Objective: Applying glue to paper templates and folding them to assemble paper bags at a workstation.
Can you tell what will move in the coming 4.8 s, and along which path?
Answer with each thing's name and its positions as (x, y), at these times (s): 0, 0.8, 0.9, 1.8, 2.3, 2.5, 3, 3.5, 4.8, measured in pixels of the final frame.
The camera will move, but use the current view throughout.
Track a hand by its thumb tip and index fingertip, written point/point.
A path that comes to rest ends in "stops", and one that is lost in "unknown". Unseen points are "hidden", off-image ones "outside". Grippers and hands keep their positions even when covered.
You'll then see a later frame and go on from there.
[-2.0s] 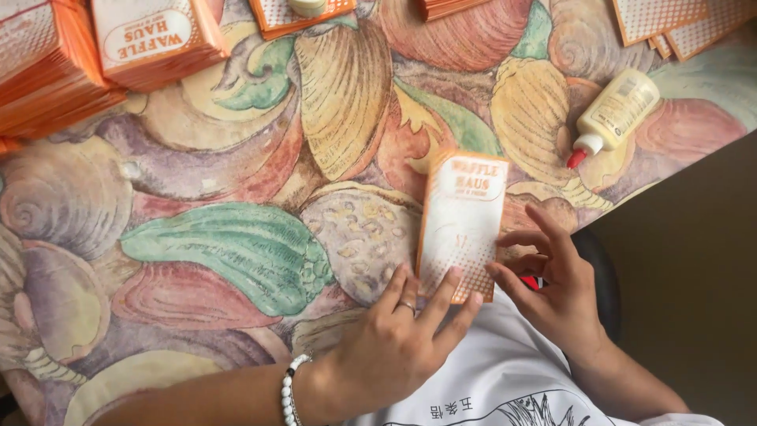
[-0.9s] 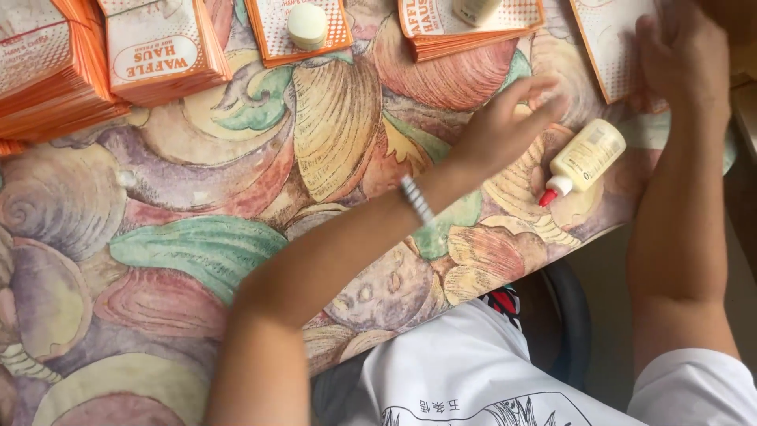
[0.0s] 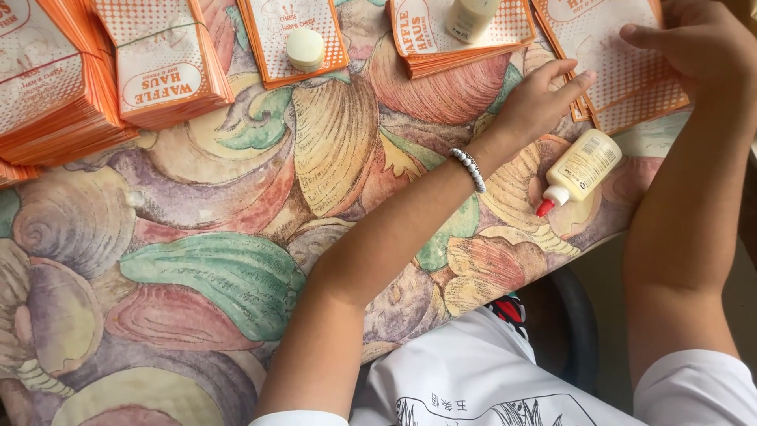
bunch of orange and white Waffle Haus paper bags: (621, 77) (406, 152) (402, 147) (355, 233) (350, 144) (329, 158) (346, 204) (391, 178) (340, 146)
orange and white Waffle Haus paper bag: hidden hidden hidden (469, 70) (562, 67) (584, 58) hidden hidden hidden
left hand: (591, 74)/(578, 64) (386, 97)/(373, 63) (387, 115)/(369, 81) (406, 131)/(372, 83) (352, 89)/(353, 67) (334, 89)/(336, 63) (340, 97)/(343, 70) (380, 127)/(348, 78) (362, 109)/(351, 83)
right hand: (620, 35)/(626, 27) (429, 105)/(429, 59) (425, 120)/(428, 80) (521, 88)/(510, 75) (669, 47)/(641, 64) (728, 37)/(705, 41) (484, 66)/(457, 42) (405, 150)/(425, 72) (427, 120)/(420, 113)

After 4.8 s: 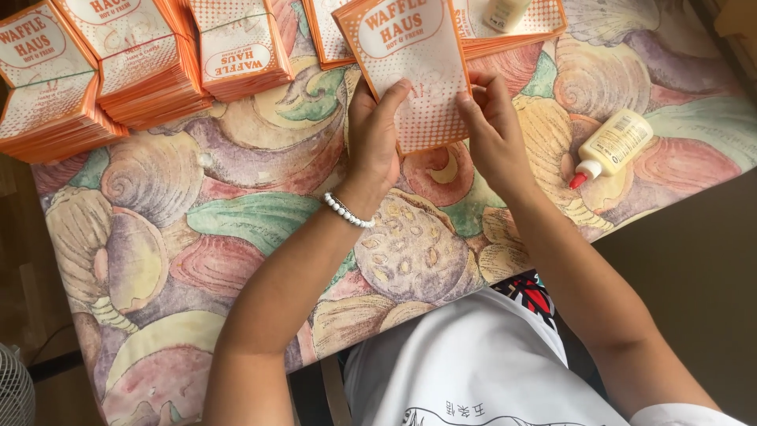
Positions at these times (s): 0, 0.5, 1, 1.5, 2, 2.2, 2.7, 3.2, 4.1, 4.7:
bunch of orange and white Waffle Haus paper bags: (408, 69) (445, 111) (447, 114) (448, 122) (441, 122) (442, 123) (443, 123) (445, 122) (431, 127) (429, 129)
left hand: (406, 83)/(397, 63) (406, 202)/(361, 125) (416, 168)/(434, 63) (423, 173)/(433, 62) (421, 173)/(440, 60) (421, 174)/(441, 61) (427, 176)/(441, 56) (426, 177)/(434, 57) (433, 177)/(425, 69) (427, 145)/(421, 98)
right hand: (463, 94)/(457, 89) (479, 91)/(465, 87) (520, 31)/(537, 22) (487, 172)/(464, 62) (475, 171)/(436, 70) (476, 168)/(438, 70) (480, 173)/(454, 53) (494, 160)/(488, 53) (434, 107)/(447, 70) (437, 113)/(448, 73)

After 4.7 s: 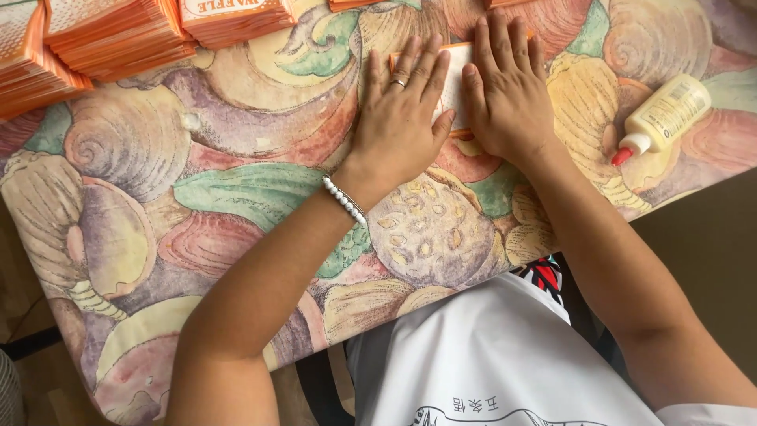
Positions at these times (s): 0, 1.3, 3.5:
bunch of orange and white Waffle Haus paper bags: (458, 90) (476, 80) outside
left hand: (457, 109)/(451, 51) (454, 112)/(439, 36) outside
right hand: (469, 71)/(483, 22) (525, 62)/(525, 49) outside

